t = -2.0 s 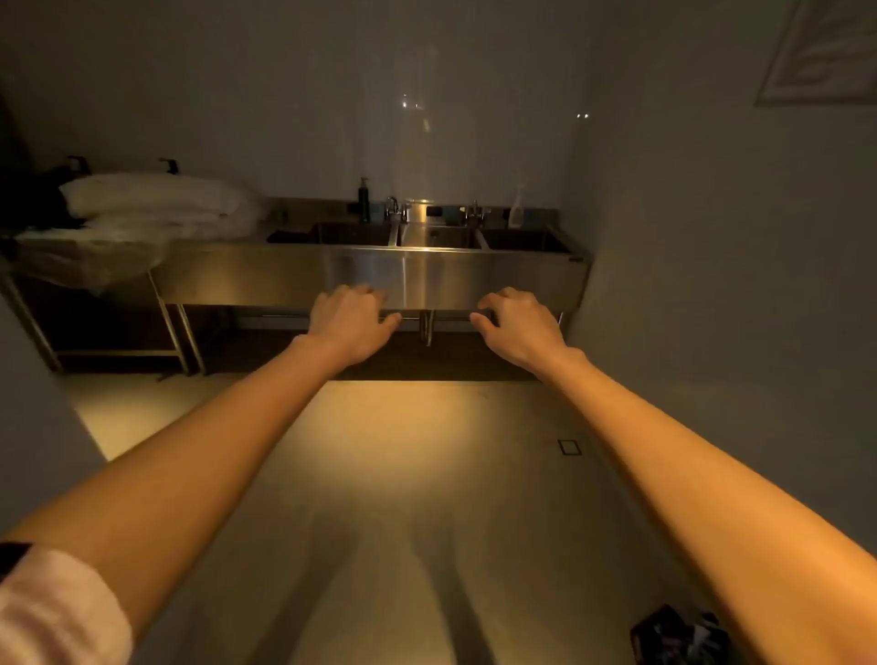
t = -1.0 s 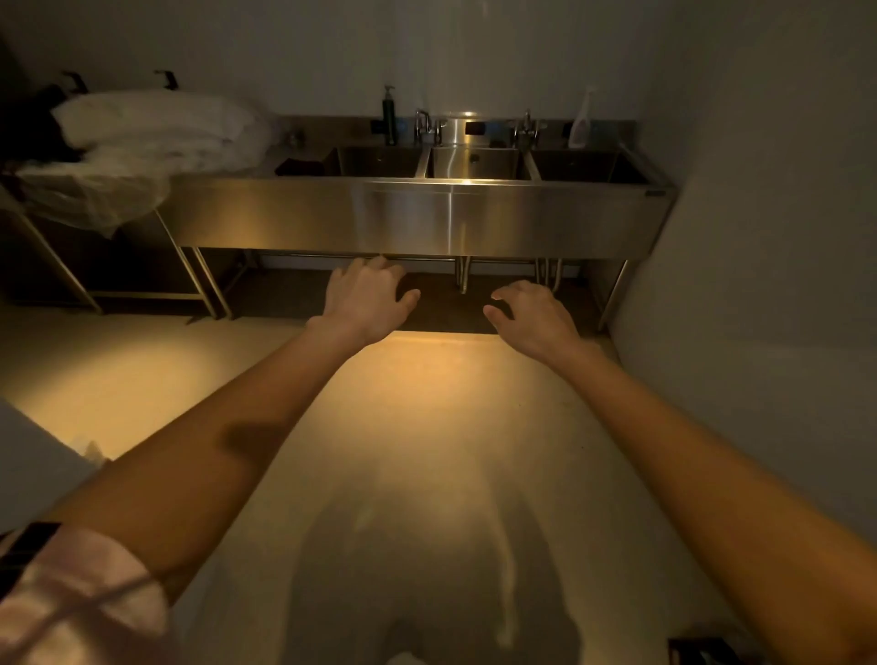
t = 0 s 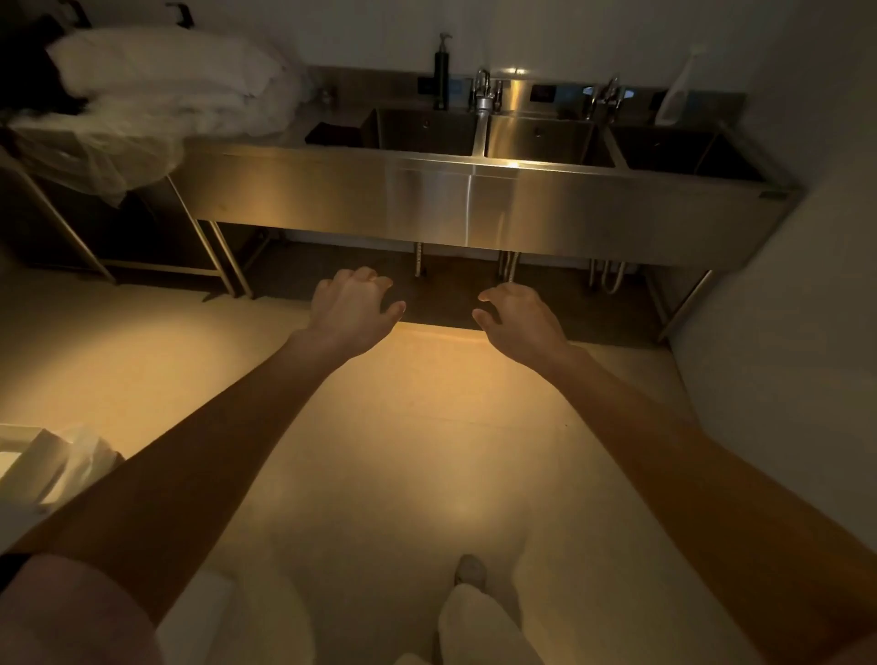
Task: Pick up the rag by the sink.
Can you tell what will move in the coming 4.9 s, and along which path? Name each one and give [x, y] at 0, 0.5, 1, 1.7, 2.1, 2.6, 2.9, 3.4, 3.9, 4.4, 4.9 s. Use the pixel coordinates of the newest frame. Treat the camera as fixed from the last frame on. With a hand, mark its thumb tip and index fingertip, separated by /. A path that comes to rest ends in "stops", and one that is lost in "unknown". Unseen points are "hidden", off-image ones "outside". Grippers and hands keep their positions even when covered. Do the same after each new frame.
left hand: [402, 302]/[388, 277] [435, 232]/[420, 216] [427, 215]/[413, 204] [348, 182]/[339, 173] [341, 174]/[332, 167] [339, 131]/[330, 126] [339, 130]/[331, 126] [311, 105]/[307, 98] [320, 119]/[318, 114] [327, 111]/[325, 106] [324, 116]/[329, 112]
right hand: [476, 310]/[481, 291] [491, 223]/[492, 213] [471, 210]/[472, 204] [383, 183]/[389, 179] [373, 179]/[378, 176] [367, 136]/[371, 136] [367, 136]/[371, 134] [335, 109]/[340, 103] [339, 121]/[345, 116] [339, 113]/[344, 107] [322, 134]/[341, 130]

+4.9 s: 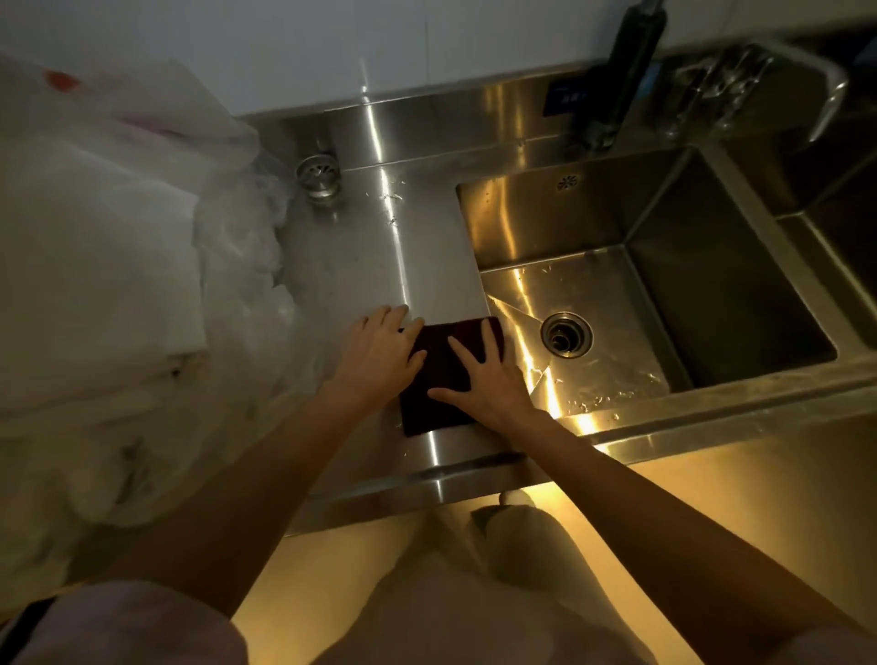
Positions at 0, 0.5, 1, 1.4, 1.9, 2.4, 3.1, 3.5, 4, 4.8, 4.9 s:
dark brown rag: [449, 373] [460, 367] [544, 326] [806, 363] outside outside outside outside outside outside outside
left hand: [424, 347]/[418, 312] [424, 347]/[429, 318] [498, 295]/[506, 257] [715, 303]/[736, 232] outside outside outside outside outside outside outside
right hand: [432, 391]/[454, 336] [475, 372]/[478, 349] [568, 319]/[580, 287] [866, 354]/outside outside outside outside outside outside outside outside

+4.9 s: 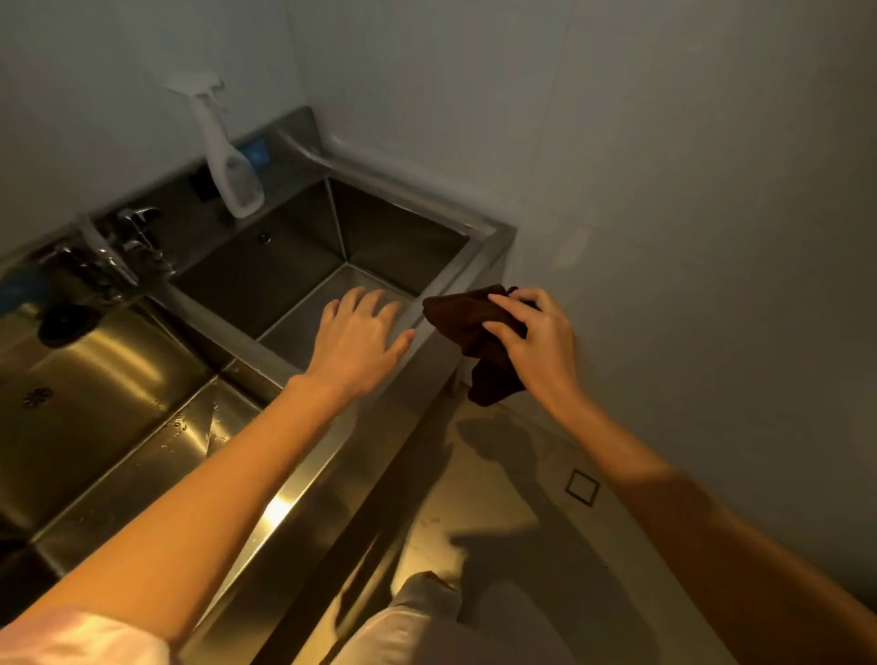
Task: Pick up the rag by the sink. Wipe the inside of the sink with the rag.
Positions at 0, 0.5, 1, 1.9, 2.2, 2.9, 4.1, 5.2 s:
dark brown rag: [480, 337] [454, 240] [420, 181] [300, 270] [300, 297] [306, 348] [303, 354] [291, 352]
left hand: [412, 330]/[396, 301] [392, 246]/[371, 228] [365, 219]/[338, 208] [271, 301]/[247, 295] [278, 319]/[250, 313] [289, 328]/[268, 331] [293, 332]/[287, 338] [291, 337]/[283, 339]
right hand: [489, 321]/[493, 294] [461, 219]/[460, 195] [422, 162]/[413, 143] [297, 257]/[287, 243] [307, 292]/[285, 278] [310, 345]/[286, 340] [311, 368]/[289, 362] [302, 363]/[279, 362]

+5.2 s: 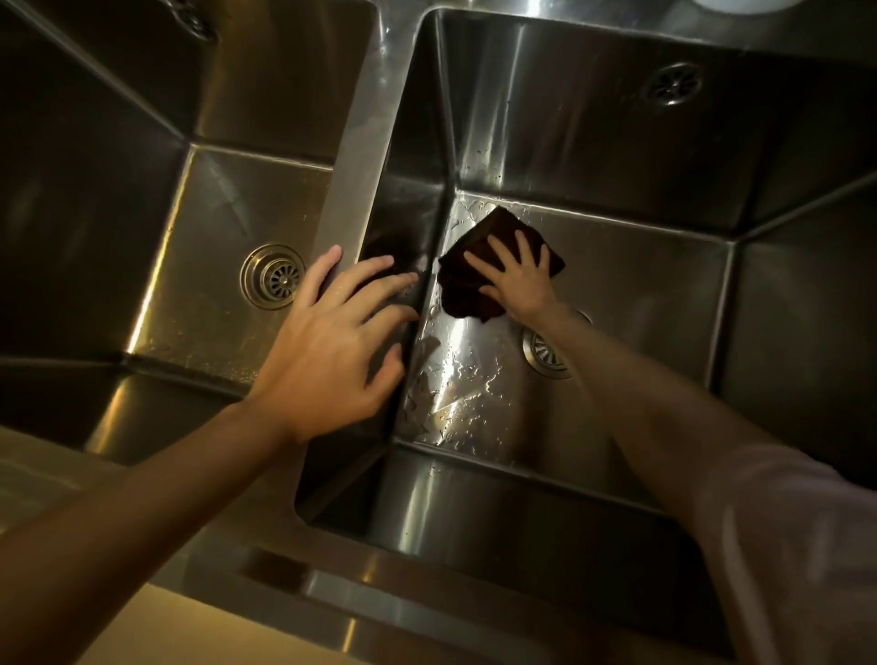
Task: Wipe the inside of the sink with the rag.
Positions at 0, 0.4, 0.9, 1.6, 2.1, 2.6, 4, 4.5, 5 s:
dark brown rag: [493, 263] [495, 303] [482, 280] [484, 289] [482, 247] [484, 255] [524, 266] [571, 278] [578, 256]
left hand: [400, 346]/[410, 317] [398, 345]/[405, 310] [397, 344]/[405, 312] [396, 345]/[402, 318] [395, 344]/[398, 323] [392, 345]/[395, 332] [406, 342]/[421, 302] [410, 341]/[421, 297] [409, 343]/[418, 304]
right hand: [482, 289]/[470, 255] [494, 333]/[476, 301] [480, 311]/[460, 281] [484, 322]/[466, 290] [483, 269]/[464, 237] [481, 277]/[461, 247] [508, 288]/[505, 253] [546, 294]/[567, 263] [560, 269]/[573, 233]

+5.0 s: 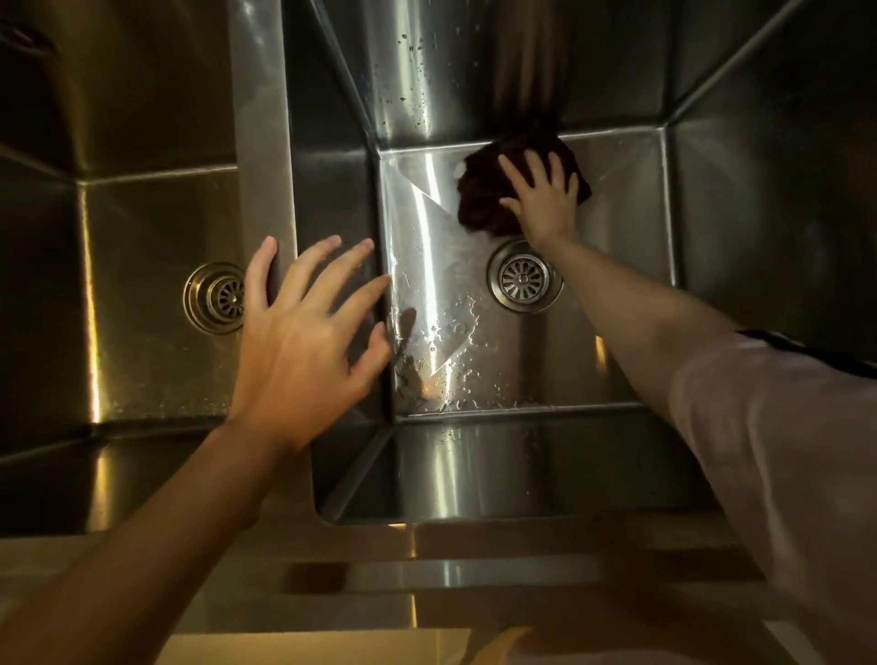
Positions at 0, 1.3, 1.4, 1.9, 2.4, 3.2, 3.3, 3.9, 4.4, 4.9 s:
dark brown rag: [519, 185] [586, 199] [576, 214] [606, 193] [596, 179] [454, 287] [467, 291] [439, 293] [428, 271] [441, 298]
left hand: [378, 317]/[375, 276] [380, 320]/[376, 280] [382, 321]/[377, 281] [380, 322]/[377, 285] [376, 322]/[376, 287] [365, 318]/[370, 286] [364, 319]/[372, 289] [368, 325]/[374, 304] [366, 322]/[372, 304] [361, 320]/[366, 307]
right hand: [506, 203]/[508, 163] [569, 218]/[586, 183] [559, 232]/[574, 198] [593, 205]/[618, 174] [589, 189]/[594, 150] [455, 311]/[438, 279] [474, 314]/[453, 285] [442, 317]/[422, 287] [424, 295]/[408, 267] [450, 317]/[428, 291]

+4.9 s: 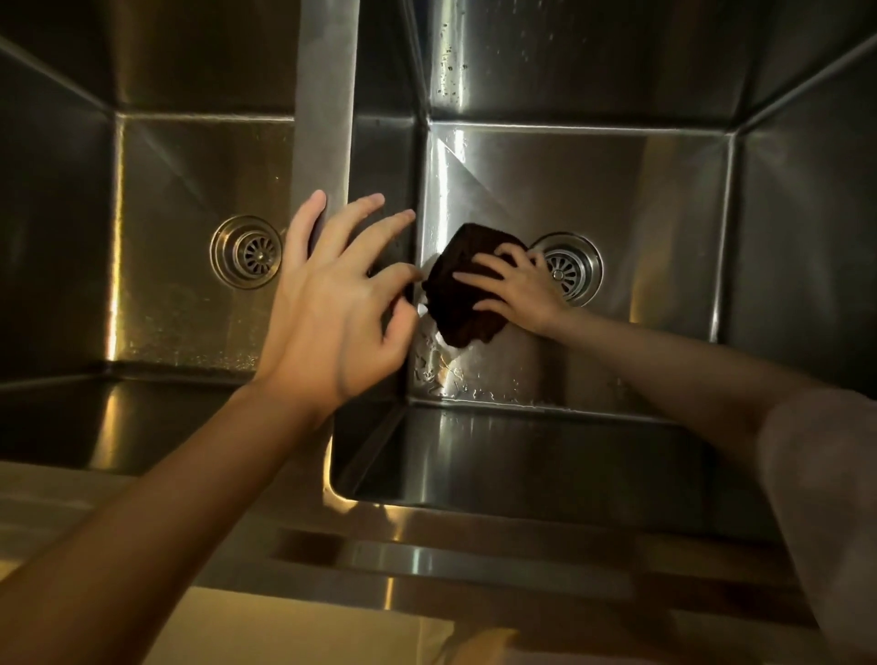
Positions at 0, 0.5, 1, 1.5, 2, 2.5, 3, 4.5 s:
dark brown rag: [473, 282] [497, 340] [456, 339] [476, 317] [476, 358] [472, 317] [540, 361] [597, 355]
left hand: [402, 292]/[406, 280] [405, 293]/[405, 280] [413, 283]/[413, 276] [417, 287]/[414, 277] [420, 299]/[418, 285] [420, 301]/[427, 278] [419, 304]/[421, 283] [419, 304]/[419, 274]
right hand: [479, 304]/[460, 274] [514, 360]/[487, 338] [457, 363]/[433, 340] [487, 338]/[466, 309] [489, 396]/[463, 371] [471, 336]/[448, 304] [559, 390]/[530, 362] [627, 373]/[591, 346]

